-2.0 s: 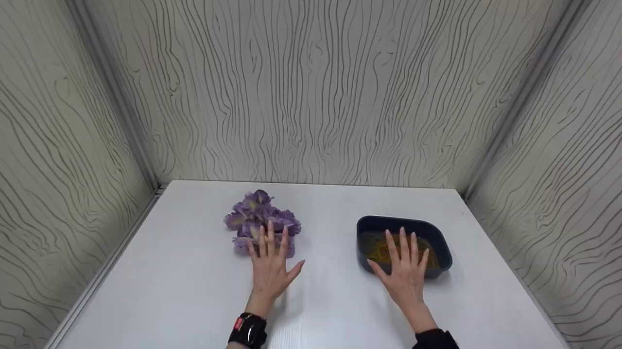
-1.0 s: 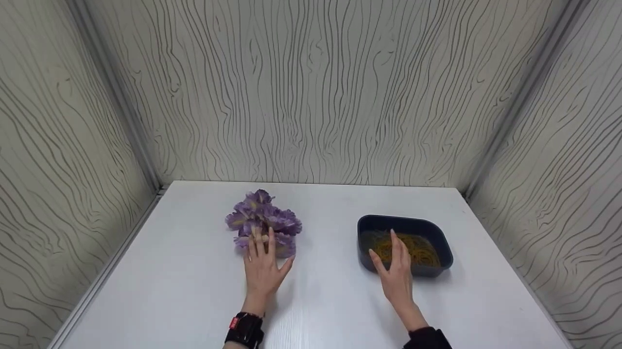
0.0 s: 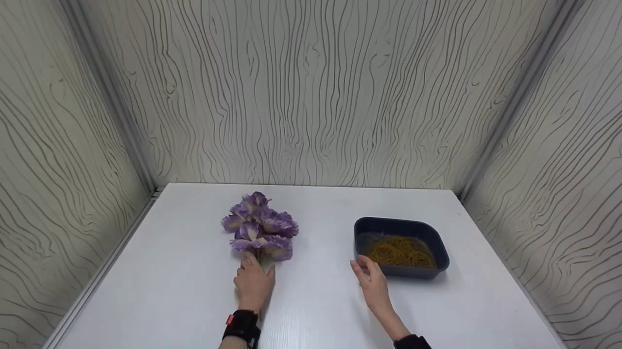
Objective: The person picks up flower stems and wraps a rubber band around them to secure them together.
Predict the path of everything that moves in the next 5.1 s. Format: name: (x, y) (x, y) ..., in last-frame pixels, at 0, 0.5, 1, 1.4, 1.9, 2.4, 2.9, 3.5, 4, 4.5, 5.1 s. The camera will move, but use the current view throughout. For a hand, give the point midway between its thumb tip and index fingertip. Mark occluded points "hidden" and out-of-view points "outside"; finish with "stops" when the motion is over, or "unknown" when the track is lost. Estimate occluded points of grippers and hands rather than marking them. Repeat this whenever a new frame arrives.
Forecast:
bunch of purple flowers: (259, 233) (259, 233) (260, 233) (260, 235) (277, 225) (293, 217) (303, 216) (314, 214) stops
left hand: (268, 267) (268, 272) (268, 279) (274, 278) (291, 272) (305, 266) (314, 265) (325, 265) (330, 264) stops
right hand: (363, 267) (355, 273) (350, 277) (350, 277) (345, 277) (340, 278) (333, 279) (327, 281) (324, 283) (326, 287) (333, 288)

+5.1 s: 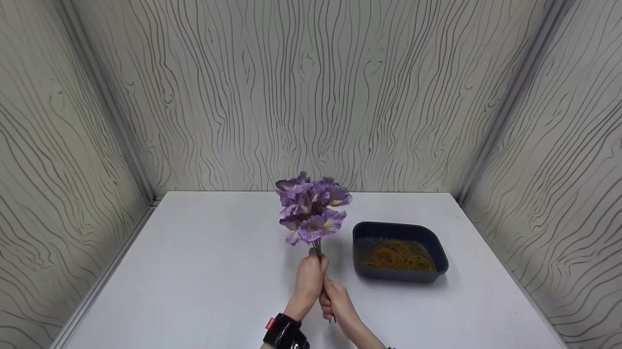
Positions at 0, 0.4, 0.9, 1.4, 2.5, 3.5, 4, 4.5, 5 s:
bunch of purple flowers: (312, 217) (306, 218) (301, 218) (295, 220) (290, 223) (281, 234) (278, 236) (272, 238) (267, 238)
right hand: (332, 293) (331, 292) (332, 292) (335, 293) (341, 292) (347, 294) (349, 292) (344, 290) (352, 279)

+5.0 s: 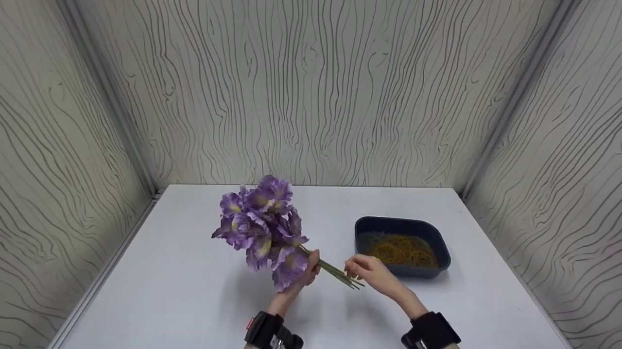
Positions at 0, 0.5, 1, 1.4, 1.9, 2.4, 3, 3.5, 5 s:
bunch of purple flowers: (269, 233) (266, 233) (265, 234) (258, 235) (254, 234) (254, 235) (255, 234) (260, 233) (260, 231)
left hand: (325, 270) (322, 271) (320, 271) (315, 271) (312, 270) (311, 270) (312, 270) (317, 268) (318, 265)
right hand: (354, 275) (373, 257) (386, 250) (392, 251) (399, 263) (402, 263) (403, 257) (406, 242) (408, 229)

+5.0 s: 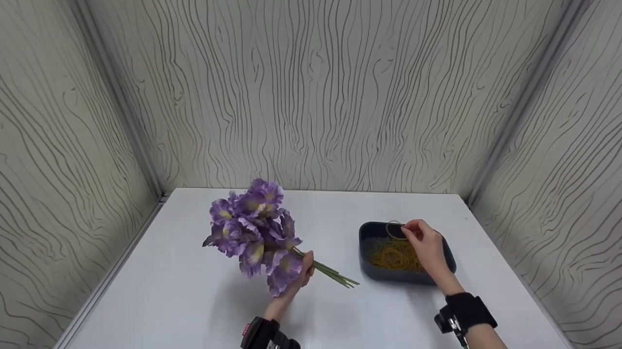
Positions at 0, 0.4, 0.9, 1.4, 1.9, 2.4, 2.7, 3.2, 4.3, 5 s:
bunch of purple flowers: (260, 236) (257, 234) (247, 234) (240, 233) (236, 232) (240, 231) (246, 230) (263, 227) (270, 228) (269, 226)
yellow rubber band: (397, 230) (386, 232) (368, 241) (357, 251) (351, 250) (358, 251) (361, 251) (350, 256) (342, 249) (346, 256)
left hand: (318, 271) (316, 266) (309, 260) (306, 256) (307, 253) (310, 255) (313, 258) (325, 265) (334, 272) (336, 270)
right hand: (411, 236) (402, 236) (387, 244) (377, 255) (373, 258) (377, 252) (375, 249) (353, 248) (353, 234) (354, 248)

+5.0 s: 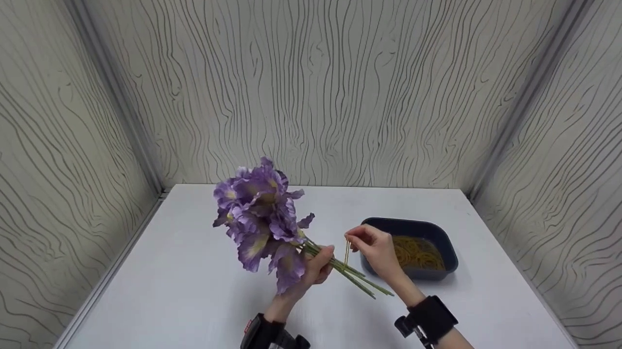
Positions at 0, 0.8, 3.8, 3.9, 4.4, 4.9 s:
right hand: (355, 245) (342, 268) (377, 239) (375, 240) (365, 247) (357, 255)

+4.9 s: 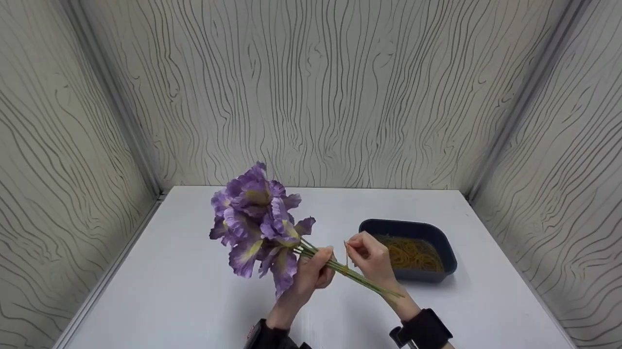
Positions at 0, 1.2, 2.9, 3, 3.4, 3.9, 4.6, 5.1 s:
bunch of purple flowers: (265, 228) (242, 242) (257, 235) (257, 234) (257, 229) (258, 228) (247, 235) (227, 255)
yellow rubber band: (347, 263) (324, 263) (345, 256) (345, 256) (347, 258) (345, 265) (338, 262) (316, 264)
left hand: (336, 270) (321, 257) (289, 273) unknown
right hand: (355, 256) (335, 295) (376, 250) (377, 247) (374, 246) (361, 253) (331, 283) (319, 302)

